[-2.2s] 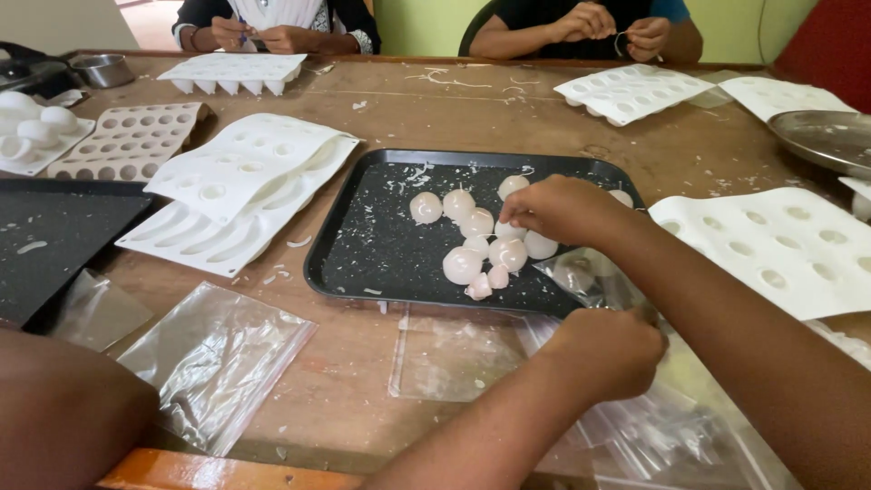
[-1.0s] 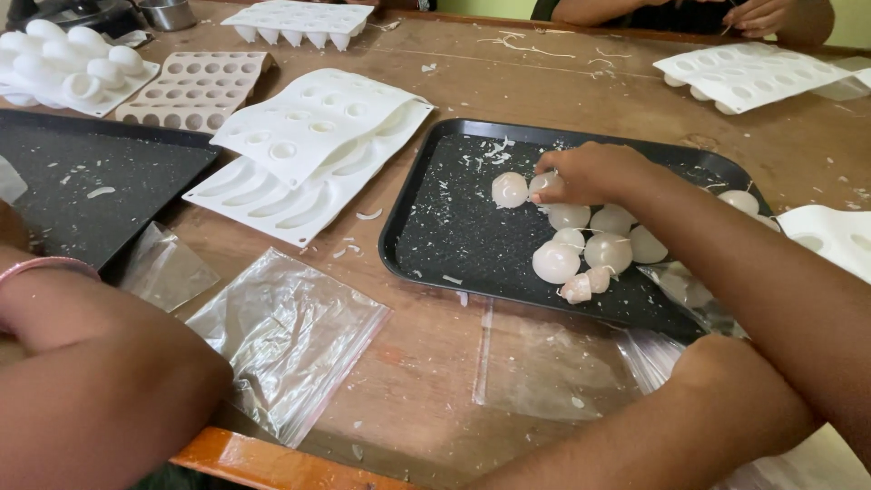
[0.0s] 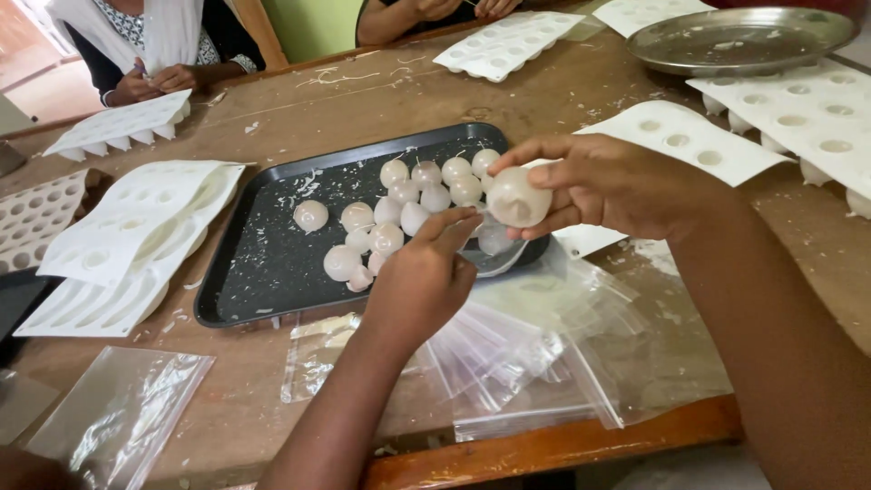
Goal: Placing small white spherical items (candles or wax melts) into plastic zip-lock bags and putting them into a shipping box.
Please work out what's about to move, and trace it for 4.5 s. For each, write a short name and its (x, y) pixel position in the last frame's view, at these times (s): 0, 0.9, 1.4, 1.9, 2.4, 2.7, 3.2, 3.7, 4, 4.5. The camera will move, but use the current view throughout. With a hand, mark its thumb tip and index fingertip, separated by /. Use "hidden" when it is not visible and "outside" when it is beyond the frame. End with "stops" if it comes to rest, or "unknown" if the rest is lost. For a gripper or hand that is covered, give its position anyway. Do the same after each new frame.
clear zip-lock bag with candles: (490, 245) (505, 234) (472, 228) (442, 227) (476, 240) (467, 241) (474, 228) (454, 222) (436, 232) (438, 257)
round white candle: (519, 197) hidden hidden hidden hidden (445, 244) (455, 243) (444, 245) (435, 249) (441, 276)
left hand: (461, 262)/(478, 220) (474, 267)/(486, 216) (467, 268)/(482, 213) (466, 271)/(481, 213) (457, 284)/(472, 227) (449, 309)/(469, 292) (424, 230)/(430, 233) (416, 206)/(396, 194) (410, 218)/(401, 203) (425, 205)/(393, 166)
right hand: (533, 173)/(495, 172) (472, 265)/(468, 248) (471, 258)/(463, 249) (466, 253)/(465, 237) (520, 225)/(525, 211) (537, 246)/(530, 245) (526, 205)/(528, 185) (519, 182)/(501, 188) (478, 220)/(478, 193) (468, 219)/(471, 178)

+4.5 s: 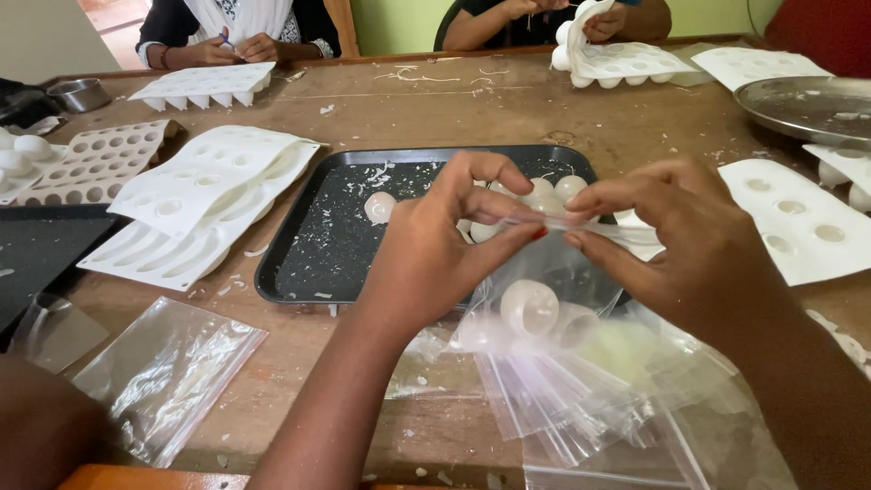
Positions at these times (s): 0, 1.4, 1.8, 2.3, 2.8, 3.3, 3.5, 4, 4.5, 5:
clear zip-lock bag with candles: (538, 289) (550, 293) (555, 286) (547, 288) (547, 294) (540, 287) (540, 289) (538, 286) (491, 238) (590, 264)
round white candle: (529, 308) (537, 313) (535, 304) (526, 307) (523, 308) (516, 310) (517, 308) (516, 304) (557, 298) (601, 292)
left hand: (537, 230)/(509, 182) (549, 237)/(537, 227) (560, 254)/(537, 241) (543, 248)/(523, 233) (553, 246)/(544, 239) (542, 250)/(528, 225) (541, 239)/(524, 232) (538, 232)/(528, 222) (481, 185)/(451, 153) (522, 241)/(518, 191)
right hand: (574, 252)/(590, 208) (603, 245)/(630, 193) (579, 246)/(614, 191) (601, 243)/(631, 184) (585, 241)/(627, 179) (600, 232)/(634, 171) (598, 230)/(641, 181) (583, 232)/(626, 193) (504, 309)/(528, 228) (606, 201)/(609, 186)

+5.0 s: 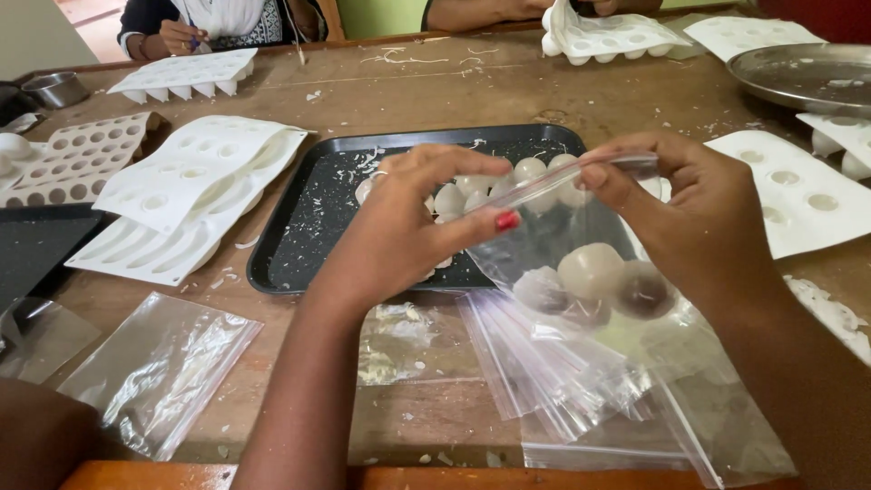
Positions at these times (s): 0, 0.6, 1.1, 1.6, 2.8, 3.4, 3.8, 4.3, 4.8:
clear zip-lock bag with candles: (578, 245) (529, 266) (523, 258) (525, 259) (499, 236) (557, 251) (592, 226) (599, 208) (570, 264)
round white candle: (591, 272) (524, 279) (519, 275) (510, 275) (490, 254) (557, 271) (603, 251) (605, 238) (580, 274)
left hand: (508, 224)/(503, 174) (513, 225)/(511, 210) (511, 218)/(503, 209) (522, 228)/(504, 215) (495, 191)/(482, 187) (522, 227)/(515, 179) (507, 286)/(508, 255) (501, 261)/(496, 255) (546, 227)/(538, 205)
right hand: (593, 181)/(596, 165) (551, 239)/(551, 186) (560, 218)/(584, 172) (555, 217)/(588, 162) (558, 282)/(554, 209) (596, 214)/(597, 177) (625, 182)/(635, 161) (647, 147)/(653, 135) (561, 229)/(571, 204)

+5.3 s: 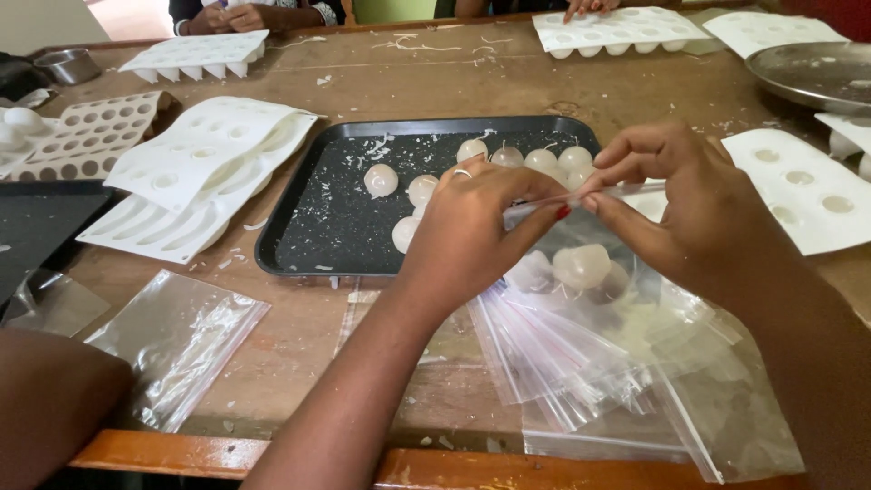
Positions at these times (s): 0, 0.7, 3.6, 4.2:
clear zip-lock bag with candles: (574, 253) (550, 255) (541, 259) (551, 260)
round white candle: (581, 267) (536, 270) (520, 275) (527, 274)
left hand: (565, 214)/(557, 201) (551, 209)/(544, 178) (547, 211)/(538, 201) (544, 213)/(540, 209)
right hand: (591, 209)/(624, 157) (580, 215)/(606, 163) (572, 225)/(578, 166) (572, 214)/(591, 181)

